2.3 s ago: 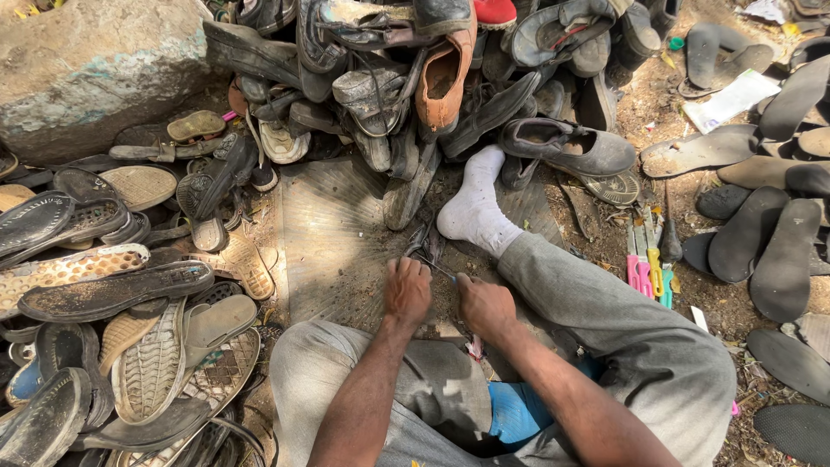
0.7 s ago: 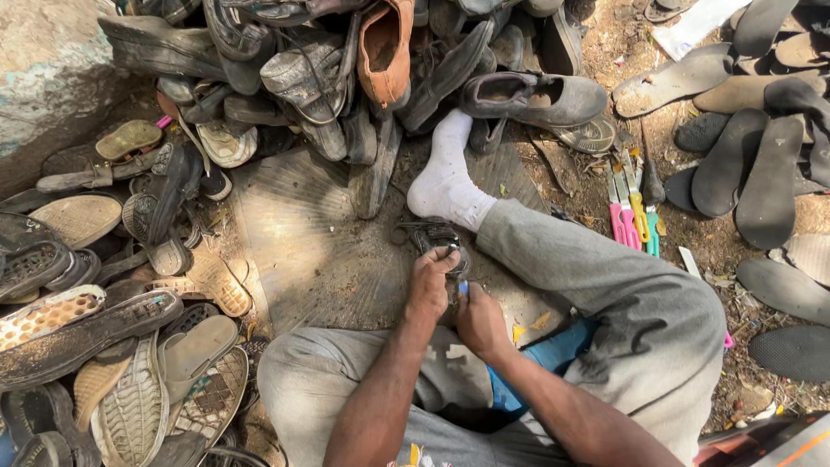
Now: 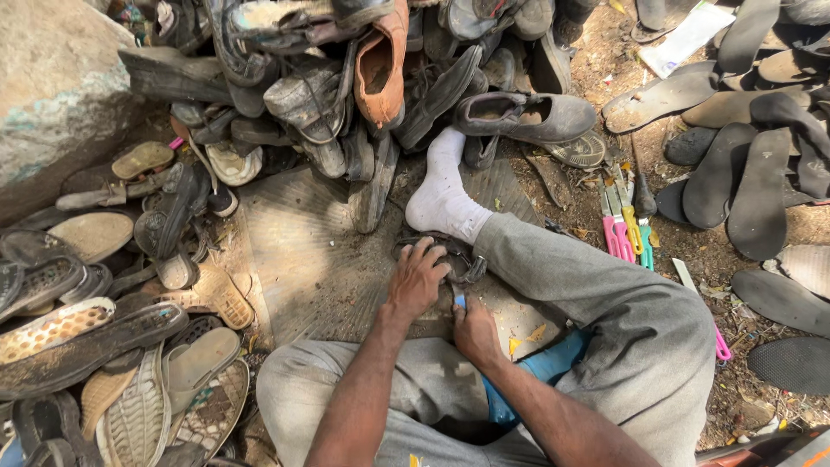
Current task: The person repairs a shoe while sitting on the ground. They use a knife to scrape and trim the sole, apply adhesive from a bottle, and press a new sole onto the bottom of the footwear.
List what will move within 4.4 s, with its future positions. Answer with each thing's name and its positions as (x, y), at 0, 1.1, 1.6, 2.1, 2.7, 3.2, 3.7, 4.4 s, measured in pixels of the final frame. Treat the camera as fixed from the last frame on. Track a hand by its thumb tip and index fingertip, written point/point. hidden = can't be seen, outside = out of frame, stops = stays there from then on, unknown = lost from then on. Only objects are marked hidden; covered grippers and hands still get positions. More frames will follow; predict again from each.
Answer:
blue-handled knife: (458, 296) (445, 278) (455, 319) (445, 347) (460, 297) (447, 316) (466, 279) (458, 241)
worn black shoe (upper): (447, 259) (428, 237) (414, 248) (407, 248) (413, 243) (407, 257) (393, 260) (417, 263)
left hand: (436, 269)/(443, 268) (431, 241)/(426, 245) (407, 235)/(411, 234) (399, 230)/(400, 233) (434, 245)/(417, 244) (402, 243)/(394, 232) (438, 255)/(418, 260) (421, 247)/(418, 256)
right hand: (457, 303)/(462, 305) (450, 288)/(451, 286) (462, 338)/(462, 332) (443, 356)/(444, 352) (457, 302)/(460, 302) (450, 331)/(455, 332) (466, 296)/(468, 288) (451, 263)/(460, 251)

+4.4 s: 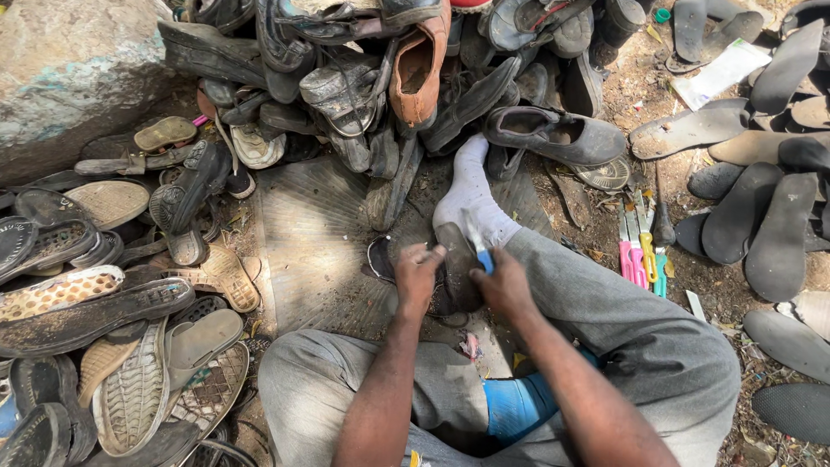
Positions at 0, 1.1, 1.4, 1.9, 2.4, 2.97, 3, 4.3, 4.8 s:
blue-handled knife: (480, 249) (456, 276) (449, 272) (481, 322) (519, 322) hidden hidden (404, 293) (471, 268)
worn black shoe (upper): (434, 266) (413, 280) (397, 282) (433, 331) (428, 351) hidden hidden hidden hidden
dusty gray strap shoe: (556, 135) (556, 135) (556, 135) (556, 135) (556, 135) (556, 135) (556, 135) (429, 268) (424, 257)
left hand: (441, 250)/(436, 258) (432, 255)/(427, 262) (419, 252)/(417, 260) (437, 303)/(432, 305) (421, 316)/(417, 312) (443, 266)/(445, 286) (448, 267)/(452, 286) (401, 312)/(380, 304) (433, 269)/(435, 264)
right hand: (470, 270)/(480, 260) (476, 291)/(466, 282) (458, 288)/(457, 288) (489, 346)/(483, 315) (516, 350)/(514, 331) (709, 263)/(725, 247) (718, 259)/(733, 244) (427, 291)/(423, 288) (483, 287)/(485, 277)

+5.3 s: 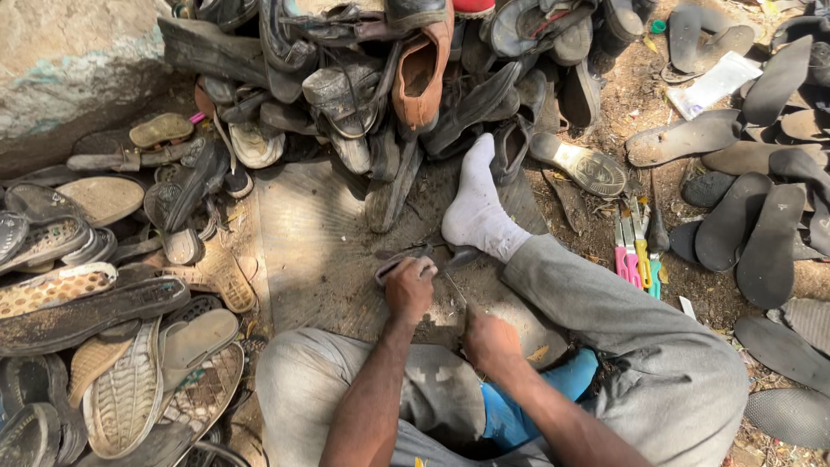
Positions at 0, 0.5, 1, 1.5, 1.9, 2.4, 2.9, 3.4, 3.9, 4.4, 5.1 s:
blue-handled knife: (460, 296) (456, 283) (434, 289) (431, 322) (466, 302) (464, 314) (464, 304) (472, 333) (478, 292) (462, 301) (461, 289)
dusty gray strap shoe: (421, 262) (427, 263) (432, 262) (434, 259) (460, 259) (471, 261) (476, 262) (489, 277) (409, 282) (402, 283) (416, 271)
left hand: (436, 265)/(433, 263) (434, 268)/(431, 263) (434, 269)/(432, 266) (420, 277)/(416, 272) (471, 278)/(460, 288) (467, 267)/(469, 271) (447, 249)/(454, 252) (470, 299)/(467, 302) (470, 273)/(463, 270) (463, 262)/(458, 265) (445, 267)/(436, 271)
right hand: (473, 327)/(470, 297) (457, 286)/(457, 284) (432, 289)/(427, 295) (432, 326)/(430, 325) (465, 298)/(461, 299) (466, 329)/(461, 336) (461, 300)/(457, 305) (470, 334)/(462, 344) (475, 293)/(474, 287) (458, 305)/(460, 302) (461, 312)/(463, 304)

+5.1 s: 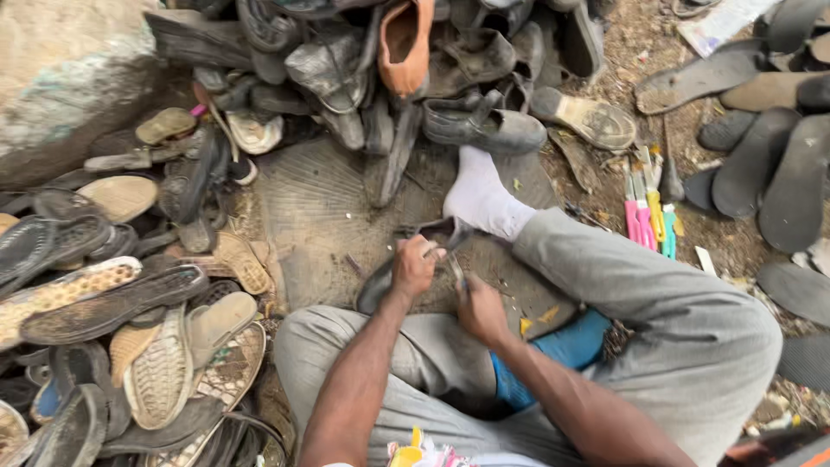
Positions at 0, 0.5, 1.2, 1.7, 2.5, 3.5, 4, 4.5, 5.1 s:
blue-handled knife: (459, 278) (448, 310) (429, 320) (460, 284) (463, 330) (439, 263) (435, 320) (479, 316) (461, 292)
dusty gray strap shoe: (405, 263) (403, 276) (391, 266) (428, 254) (441, 259) (419, 266) (394, 289) (255, 319) (414, 246)
left hand: (440, 257)/(432, 262) (436, 260)/(431, 261) (400, 243)/(399, 247) (457, 277)/(450, 282) (458, 270)/(452, 277) (415, 280)/(403, 277) (390, 307)/(386, 317) (263, 342)/(264, 349) (438, 297)/(418, 259)
right hand: (461, 301)/(463, 293) (448, 314)/(450, 309) (436, 335)/(440, 326) (460, 284)/(464, 283) (465, 338)/(468, 333) (450, 268)/(448, 256) (447, 331)/(436, 320) (505, 358)/(494, 351) (469, 298)/(467, 294)

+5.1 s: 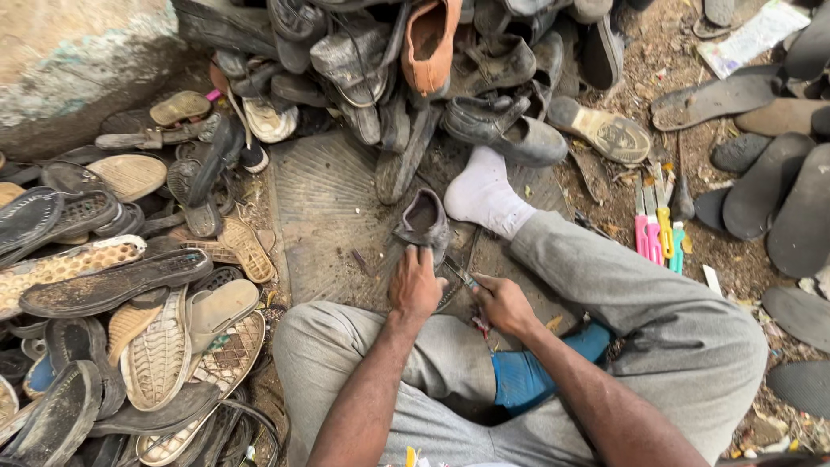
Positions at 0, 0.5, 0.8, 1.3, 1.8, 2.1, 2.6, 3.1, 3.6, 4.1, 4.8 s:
blue-handled knife: (467, 280) (460, 284) (463, 284) (502, 248) (564, 147) (540, 230) (453, 221) (463, 259) (461, 266) (455, 270) (464, 292)
dusty gray strap shoe: (423, 231) (310, 189) hidden hidden hidden hidden hidden hidden hidden hidden hidden
brown-black worn sole: (456, 263) (456, 263) (456, 263) (443, 274) hidden hidden hidden hidden hidden hidden hidden
dusty black strap shoe: (506, 131) (506, 131) (506, 131) (506, 131) (492, 138) (438, 216) (409, 252) (416, 237) (433, 234) (443, 230) (463, 226)
left hand: (443, 284)/(426, 244) (310, 214)/(292, 231) (766, 276)/(726, 237) (423, 278)/(418, 292) (251, 322)/(252, 335) (427, 259)/(408, 235) (401, 271)/(389, 265) (432, 248)/(420, 239) (438, 249)/(433, 247) (443, 244)/(437, 245) (461, 244)/(457, 246)
right hand: (475, 287)/(473, 283) (471, 297)/(469, 284) (483, 294)/(481, 283) (496, 267)/(499, 261) (529, 158)/(534, 168) (504, 228)/(515, 241) (444, 250)/(463, 257) (471, 280)/(476, 275) (465, 289)/(473, 284) (457, 274)/(458, 280) (460, 304)/(462, 304)

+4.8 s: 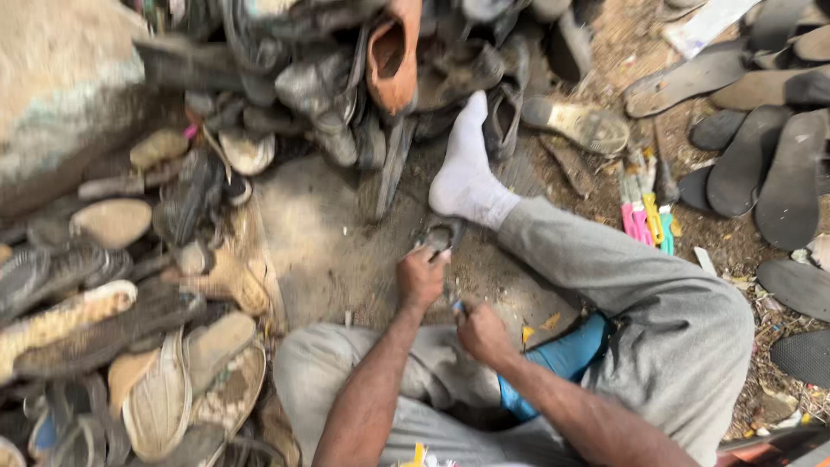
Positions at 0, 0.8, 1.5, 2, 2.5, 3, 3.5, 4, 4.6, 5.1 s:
blue-handled knife: (455, 302) (460, 335) (474, 316) (485, 292) (470, 303) (469, 272) (455, 286) (465, 318) (445, 249) (481, 334)
dusty black strap shoe: (437, 243) (448, 258) (445, 254) (424, 244) (426, 253) (427, 266) (427, 267) (428, 265) (439, 245) (444, 255)
left hand: (445, 254)/(442, 256) (434, 238)/(438, 246) (474, 291)/(455, 294) (480, 250)/(470, 258) (475, 265)/(467, 266) (450, 260)/(447, 271) (450, 259)/(443, 264) (458, 261)/(449, 269) (448, 273)/(442, 284) (460, 268)/(456, 279)
right hand: (453, 315)/(455, 314) (460, 344)/(459, 341) (476, 326)/(474, 337) (486, 301)/(488, 304) (469, 301)/(473, 297) (468, 276)/(479, 283) (459, 294)/(464, 296) (466, 326)/(474, 319) (461, 265)/(466, 266) (481, 345)/(485, 347)

